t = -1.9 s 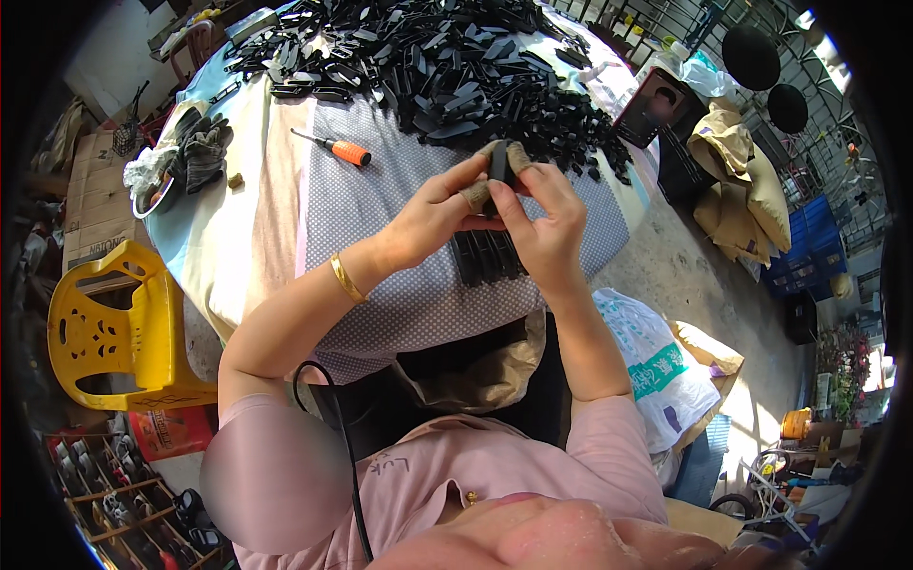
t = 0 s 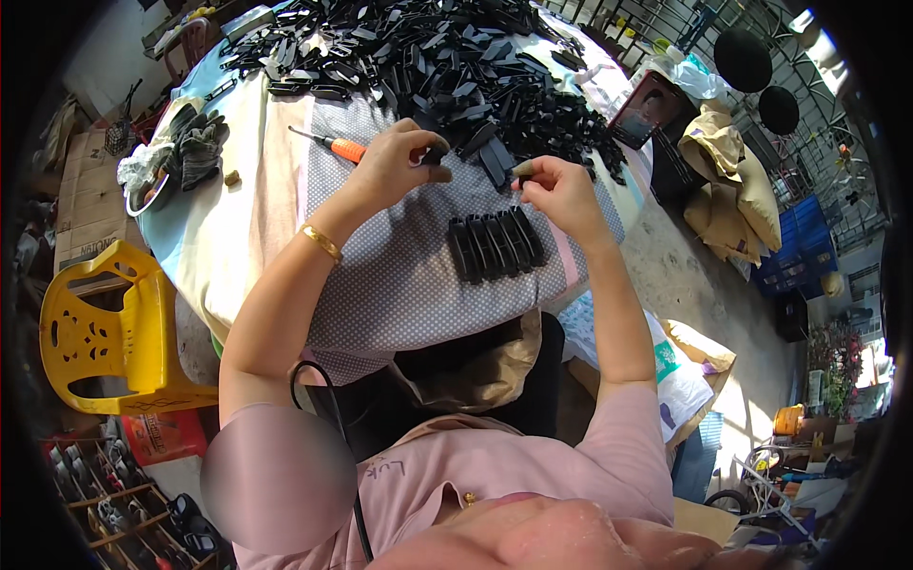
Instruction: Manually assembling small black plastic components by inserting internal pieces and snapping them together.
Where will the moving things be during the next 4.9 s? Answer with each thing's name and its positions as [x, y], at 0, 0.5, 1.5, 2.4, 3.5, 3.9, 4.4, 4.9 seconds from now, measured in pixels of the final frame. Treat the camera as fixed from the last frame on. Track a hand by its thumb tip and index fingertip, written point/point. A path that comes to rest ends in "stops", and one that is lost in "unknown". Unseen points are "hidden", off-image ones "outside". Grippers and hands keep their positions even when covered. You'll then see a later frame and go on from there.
black oblong plastic shell: [432, 154] [446, 167] [473, 175] [531, 176] [541, 235] stops
black oblong plastic shell: hidden hidden hidden hidden [488, 172] [464, 159] [481, 180] [478, 180]
small black plastic insert: [515, 180] [474, 156] hidden hidden hidden hidden hidden hidden
small black plastic insert: hidden hidden hidden hidden hidden [519, 169] [491, 147] hidden
left hand: [442, 172]/[431, 152] [437, 138]/[476, 156] [465, 163]/[482, 147] [482, 170]/[489, 150] [473, 175]/[488, 159] [465, 155]/[463, 150] [487, 186]/[493, 154] [472, 165]/[486, 148]
right hand: [529, 185]/[519, 173] [493, 162]/[494, 150] [499, 165]/[507, 163] [532, 195]/[540, 170] [567, 170]/[565, 163] [526, 166]/[520, 150] [506, 161]/[511, 153] [491, 177]/[494, 163]

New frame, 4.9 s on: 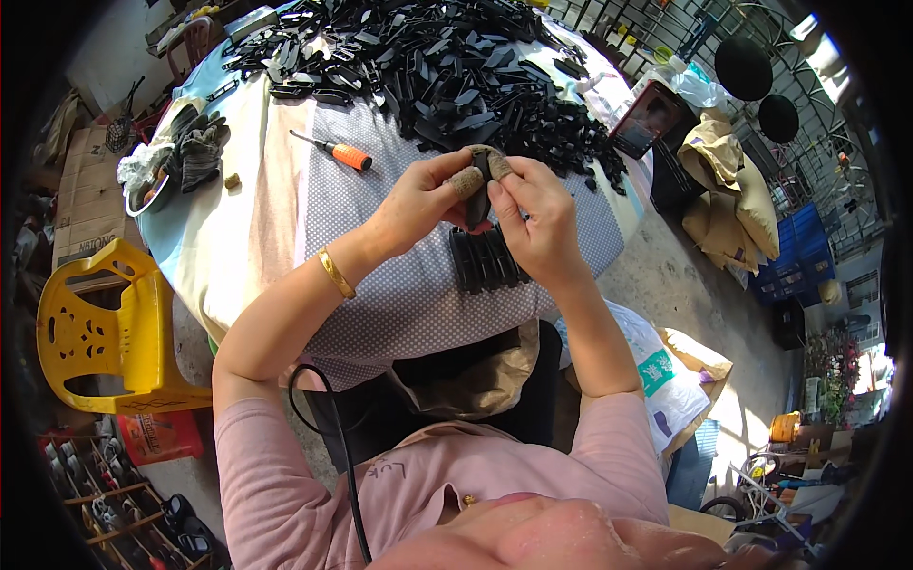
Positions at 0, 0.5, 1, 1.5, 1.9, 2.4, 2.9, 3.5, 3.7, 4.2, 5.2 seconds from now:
black oblong plastic shell: [479, 188] [568, 194] [555, 240] stops
black oblong plastic shell: hidden hidden hidden [429, 137] [426, 154] [424, 150] [462, 157] [483, 184] [486, 183] [474, 178] [566, 237]
small black plastic insert: hidden hidden hidden hidden hidden [591, 178] [548, 171] [497, 156] hidden hidden hidden
left hand: [475, 173]/[489, 156] [454, 158]/[461, 128] [425, 139]/[447, 112] [427, 136]/[435, 119] [415, 112]/[447, 130] [430, 127]/[441, 122] [463, 158]/[476, 151] [482, 176]/[497, 158] [485, 177]/[497, 155] [479, 169]/[492, 152] [473, 150]/[475, 135]
right hand: [494, 186]/[497, 172] [566, 210]/[574, 183] [566, 217]/[567, 206] [587, 184]/[597, 178] [587, 191]/[597, 187] [597, 194]/[594, 184] [554, 177]/[553, 164] [508, 172]/[514, 165] [511, 172]/[517, 164] [490, 186]/[494, 173] [711, 367]/[735, 325]

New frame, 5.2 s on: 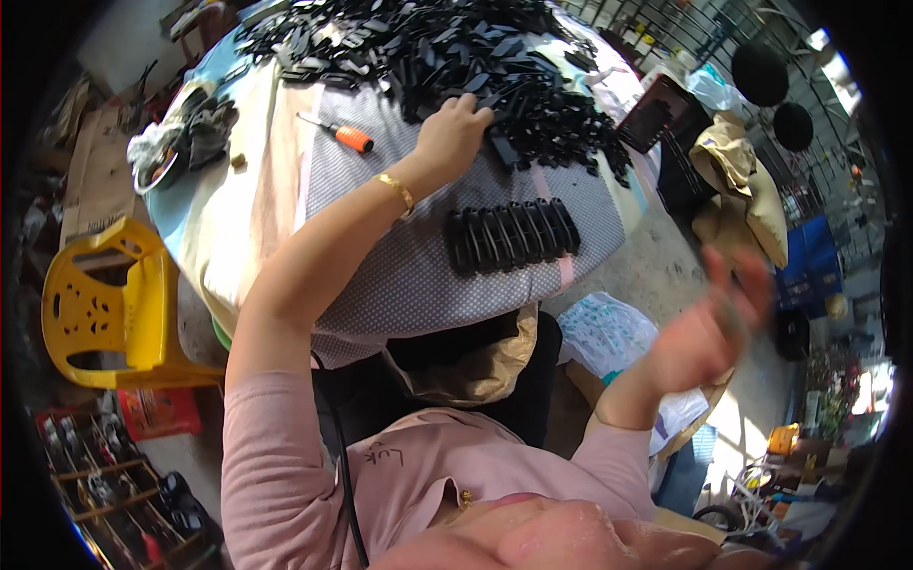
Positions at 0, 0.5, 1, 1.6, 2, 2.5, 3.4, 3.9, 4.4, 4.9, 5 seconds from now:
black oblong plastic shell: hidden hidden hidden [467, 142] [472, 143] [475, 138] [487, 154] [470, 144] [485, 166] [479, 178] [473, 175]
small black plastic insert: hidden hidden hidden hidden hidden hidden [539, 155] [492, 156] [501, 136] hidden hidden
left hand: [482, 135]/[485, 120] [479, 127]/[488, 110] [453, 153]/[468, 128] [452, 158]/[465, 132] [456, 155]/[465, 133] [458, 159]/[461, 126] [476, 151]/[495, 140] [468, 144]/[477, 118] [479, 146]/[502, 140] stops
right hand: [706, 365]/[734, 324] [768, 490]/[799, 453] [746, 535]/[779, 510] outside outside [747, 264]/[747, 237] [543, 160]/[548, 148] [494, 163]/[501, 151] [510, 152]/[517, 145] [492, 172]/[501, 157] [488, 173]/[496, 157]

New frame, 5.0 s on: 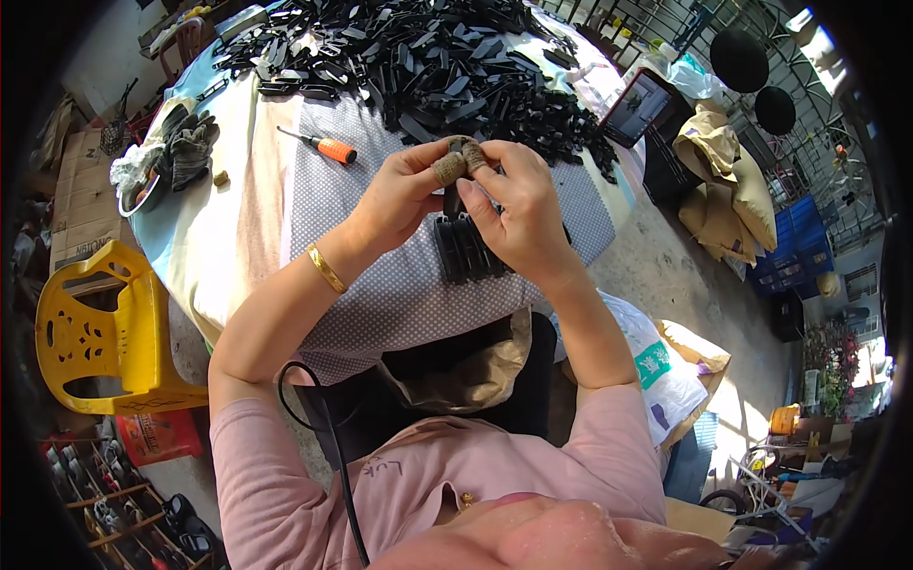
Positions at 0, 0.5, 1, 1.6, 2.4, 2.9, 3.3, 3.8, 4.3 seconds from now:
black oblong plastic shell: [454, 185] [593, 201] [568, 224] stops
black oblong plastic shell: hidden hidden [501, 159] [439, 171] [457, 171] [451, 181] [561, 159] [578, 218] [578, 219]
left hand: [455, 158]/[474, 145] [457, 175]/[465, 148] [468, 156]/[489, 145] [436, 173]/[443, 147] [457, 163]/[477, 152] [455, 169]/[472, 160] [464, 168]/[471, 150] [464, 120]/[457, 108] [435, 144]/[426, 124]
right hand: [469, 182]/[476, 165] [585, 202]/[594, 180] [572, 182]/[574, 176] [567, 166]/[579, 162] [493, 158]/[496, 147] [466, 179]/[473, 170] [559, 178]/[570, 149] [570, 194]/[572, 185] [559, 159]/[566, 152]

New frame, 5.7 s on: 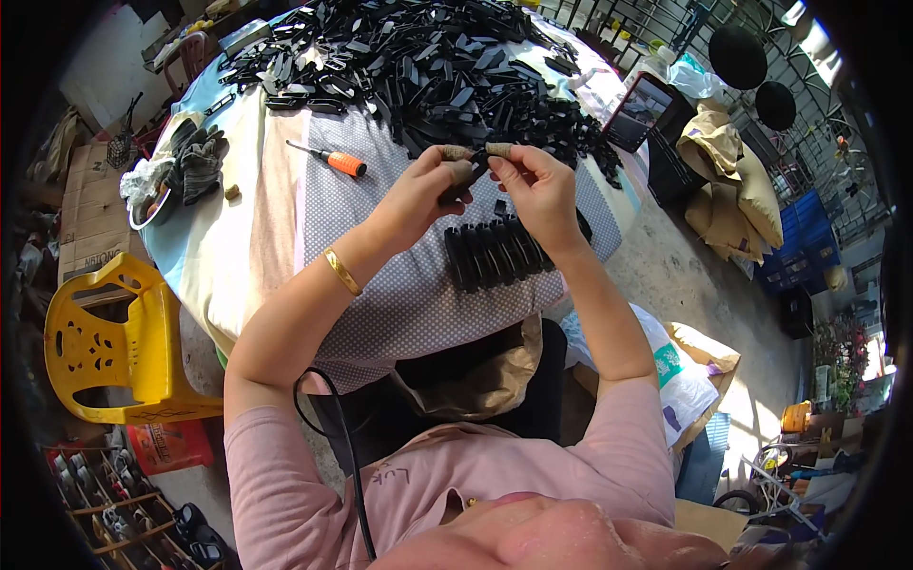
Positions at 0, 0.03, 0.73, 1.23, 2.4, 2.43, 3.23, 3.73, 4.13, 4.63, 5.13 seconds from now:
black oblong plastic shell: [464, 178] [463, 178] [468, 183] [468, 184] [588, 217] [588, 217] hidden hidden [589, 218] stops
small black plastic insert: hidden hidden hidden hidden hidden hidden hidden [565, 208] [520, 219] [501, 191] [488, 161]
left hand: [465, 173]/[467, 156] [462, 168]/[466, 157] [459, 161]/[481, 149] [463, 166]/[481, 152] [487, 170]/[491, 164] [490, 179]/[492, 172] [480, 130]/[485, 118] [465, 136]/[468, 128] [456, 140]/[469, 132] [476, 190]/[471, 174] [461, 172]/[476, 158]
right hand: [496, 161]/[493, 150] [494, 162]/[492, 152] [493, 161]/[499, 152] [486, 169]/[493, 162] [582, 205]/[585, 198] [582, 203]/[585, 197] [560, 170]/[561, 149] [567, 214]/[564, 201] [530, 225]/[530, 213] [514, 195]/[512, 182] [498, 173]/[498, 162]

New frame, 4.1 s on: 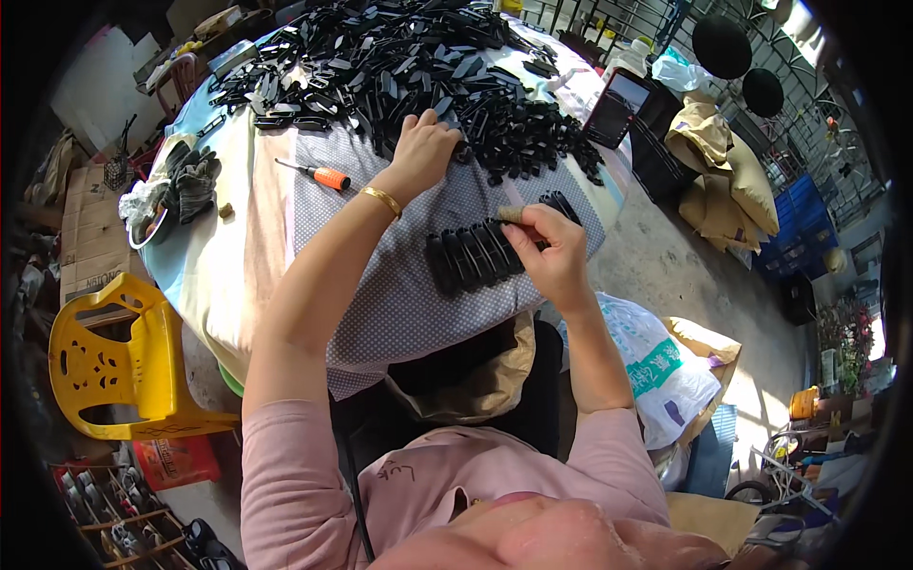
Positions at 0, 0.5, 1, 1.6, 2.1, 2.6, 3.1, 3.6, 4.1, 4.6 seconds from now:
black oblong plastic shell: hidden [446, 190] [446, 191] [444, 204] [434, 196] [584, 194] [579, 211] stops
black oblong plastic shell: hidden hidden hidden hidden hidden hidden hidden [406, 143] [435, 178] [426, 153]
small black plastic insert: [499, 221] [479, 195] [464, 166] hidden hidden hidden hidden hidden hidden hidden
left hand: [439, 149]/[452, 140] [456, 196]/[452, 181] [439, 179]/[455, 165] [445, 183]/[463, 175] [435, 177]/[453, 165] [426, 165]/[426, 150] [439, 139]/[431, 126] [413, 158]/[403, 135] [437, 180]/[447, 164] [406, 156]/[420, 128]
right hand: [510, 227]/[509, 215] [492, 198]/[489, 186] [474, 177]/[474, 167] [469, 189]/[473, 181] [448, 206]/[450, 187] [586, 207]/[592, 187] [558, 163]/[564, 162] [542, 151]/[548, 150] [459, 159]/[461, 147] [456, 169]/[454, 163]

